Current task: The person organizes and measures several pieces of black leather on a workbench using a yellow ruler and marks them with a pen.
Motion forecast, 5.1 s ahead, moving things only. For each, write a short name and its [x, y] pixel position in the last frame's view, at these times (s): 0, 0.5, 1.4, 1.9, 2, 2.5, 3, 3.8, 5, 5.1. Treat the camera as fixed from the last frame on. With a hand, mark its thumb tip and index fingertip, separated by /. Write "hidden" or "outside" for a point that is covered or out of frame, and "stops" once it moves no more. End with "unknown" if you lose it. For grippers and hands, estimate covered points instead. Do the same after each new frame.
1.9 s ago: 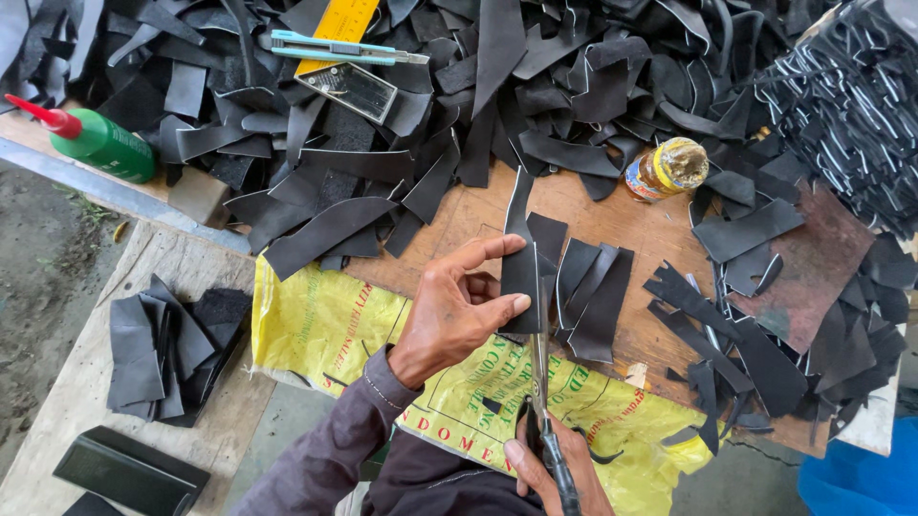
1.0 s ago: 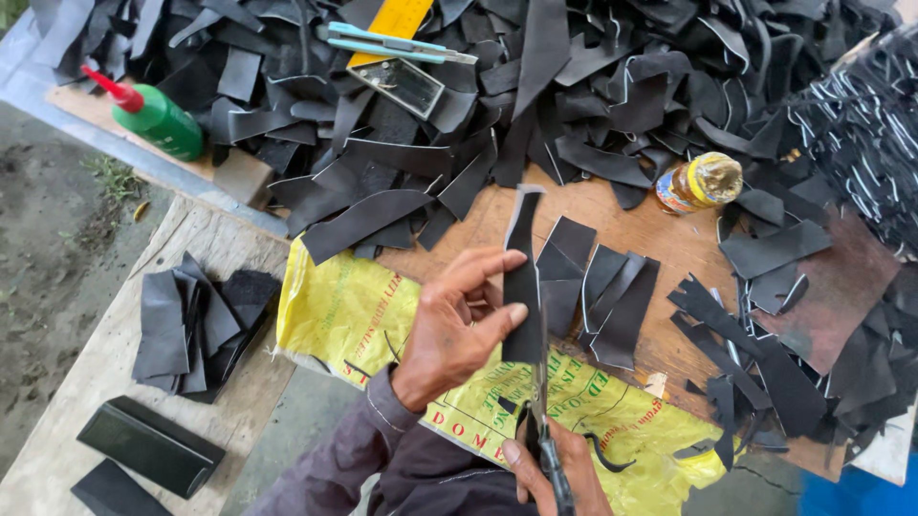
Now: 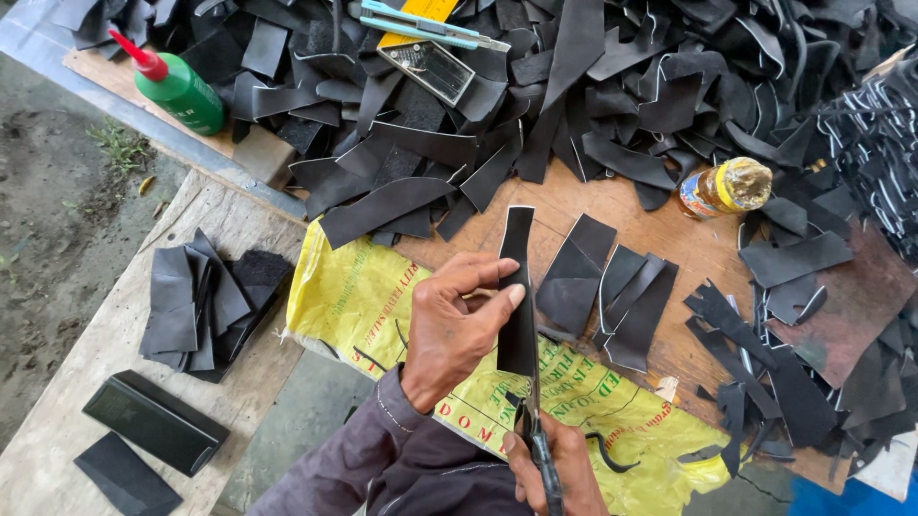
black-handled scissors: [535, 421] [531, 414] [531, 419] [640, 426] [773, 431] [860, 409] outside stops
narrow black leather strip: [516, 291] [512, 295] [511, 299] [498, 299] [490, 300] [495, 265] [542, 294] [606, 303] [573, 261] [571, 259]
left hand: [518, 293]/[516, 265] [516, 297]/[514, 271] [515, 301]/[512, 276] [498, 303]/[491, 280] [493, 301]/[486, 281] [500, 263]/[484, 243] [539, 269]/[533, 254] [549, 352]/[570, 322] [548, 320]/[552, 266] [544, 318]/[552, 265]
right hand: [507, 443]/[516, 454] [504, 436]/[515, 447] [499, 439]/[506, 448] [597, 431]/[616, 435] [721, 429]/[753, 443] [792, 423]/[852, 442] [804, 423]/[804, 385] [637, 291]/[657, 272] [570, 285]/[589, 242] [569, 285]/[588, 243]

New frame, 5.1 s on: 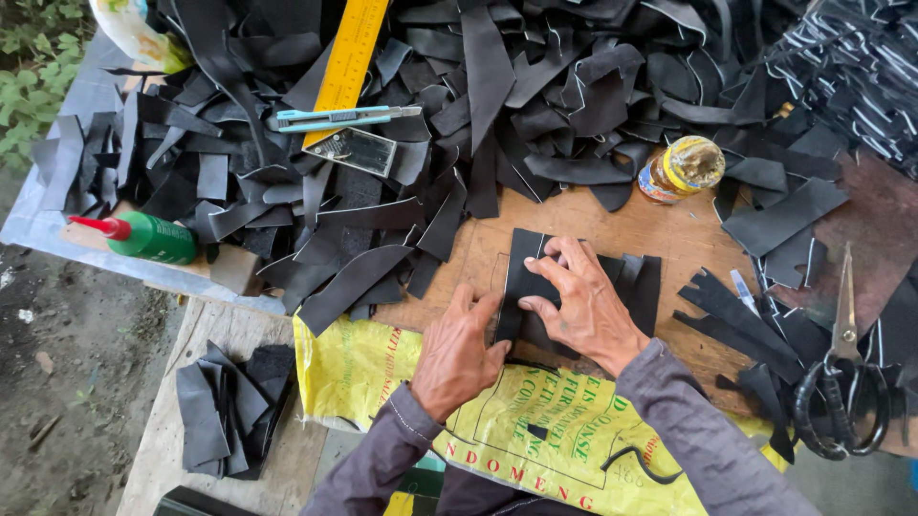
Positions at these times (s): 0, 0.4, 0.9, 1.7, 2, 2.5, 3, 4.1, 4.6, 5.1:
light blue utility knife: [344, 118] [344, 118] [344, 118] [324, 79] [189, 19] [320, 96] [368, 217] [409, 241] [358, 233] [479, 177]
yellow try square ruler: [349, 67] [349, 67] [349, 67] [354, 65] [411, 11] [590, 23] [598, 16] stops
long tapered black leather piece: [486, 72] [486, 72] [486, 72] [486, 72] [486, 72] [486, 72] [486, 72] [493, 194] [490, 247] [449, 270]
left hand: [507, 349]/[500, 296] [506, 352]/[500, 311] [489, 342]/[478, 313] [269, 108]/[272, 74] [194, 55]/[167, 41] [316, 115]/[276, 106] [365, 229]/[351, 229] [445, 260]/[444, 247] [390, 246]/[394, 241] [462, 223]/[462, 197]
right hand: [524, 309]/[529, 263] [523, 304]/[514, 246] [510, 240]/[493, 202] [359, 181]/[358, 153] [415, 147]/[443, 117] [571, 122]/[583, 101] [474, 77]/[491, 34] [493, 166]/[474, 153] [530, 264]/[533, 256] [432, 377]/[425, 352]

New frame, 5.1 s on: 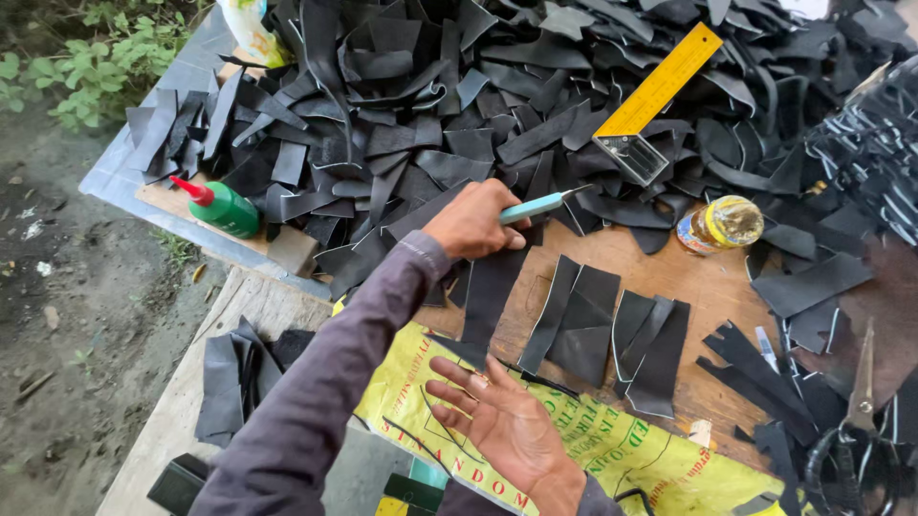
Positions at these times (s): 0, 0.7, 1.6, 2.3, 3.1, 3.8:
light blue utility knife: [535, 206] [499, 108] [408, 378] [449, 314] [483, 270] [521, 224]
long tapered black leather piece: [491, 287] hidden [447, 224] stops
wedge-shaped black leather piece: [453, 168] [514, 203] [502, 352] [800, 403] hidden hidden
left hand: [521, 242]/[523, 220] [500, 165]/[491, 163] [461, 395]/[449, 387] [463, 334]/[465, 344] [484, 302]/[474, 296] [516, 261]/[508, 245]
right hand: [476, 378]/[466, 355] [477, 451]/[464, 439] [503, 381]/[485, 377] [799, 436]/[843, 417] [583, 237]/[583, 212] [638, 169]/[670, 141]

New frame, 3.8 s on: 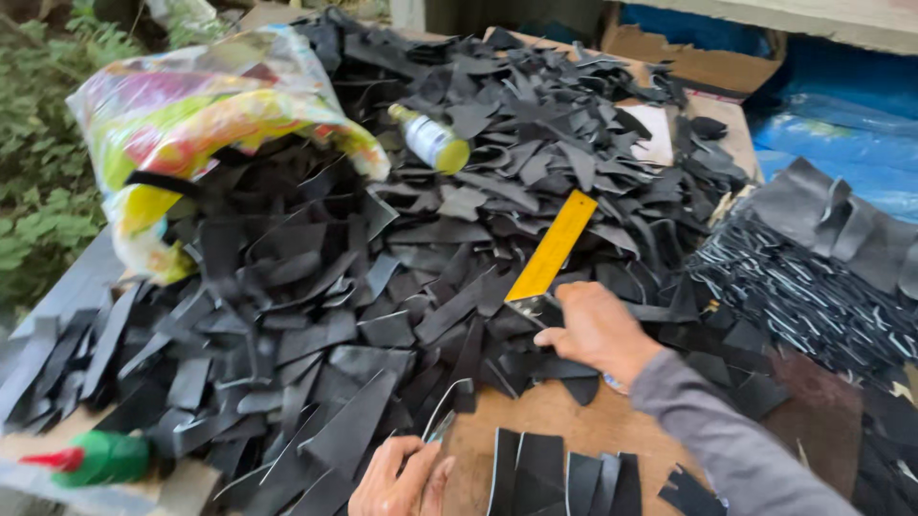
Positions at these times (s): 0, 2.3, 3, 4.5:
light blue utility knife: [438, 434] [446, 456] stops
yellow try square ruler: [552, 249] [410, 283] [425, 271] [451, 256]
handful of black leather scraps: hidden [581, 224] [564, 136] [558, 228]
left hand: [444, 463]/[433, 447] [397, 318]/[387, 290] [411, 305]/[401, 284] [457, 284]/[446, 261]
right hand: [547, 339]/[568, 310] [592, 235]/[600, 220] [598, 225]/[600, 164] [637, 222]/[633, 214]

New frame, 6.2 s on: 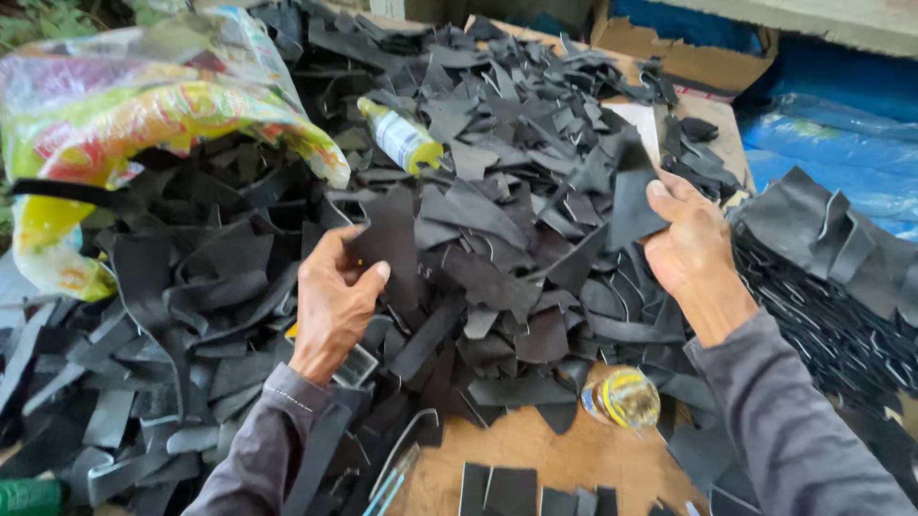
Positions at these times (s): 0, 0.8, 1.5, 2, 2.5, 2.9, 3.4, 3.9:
jagged dark leather piece: [390, 244] [410, 394] outside outside outside outside outside outside
triangular black leather piece: [633, 198] [459, 425] outside outside outside outside outside outside
left hand: [390, 267]/[373, 225] [413, 440]/[401, 385] outside outside outside outside outside outside
right hand: [649, 190]/[641, 169] [476, 425]/[470, 388] outside outside outside outside outside outside

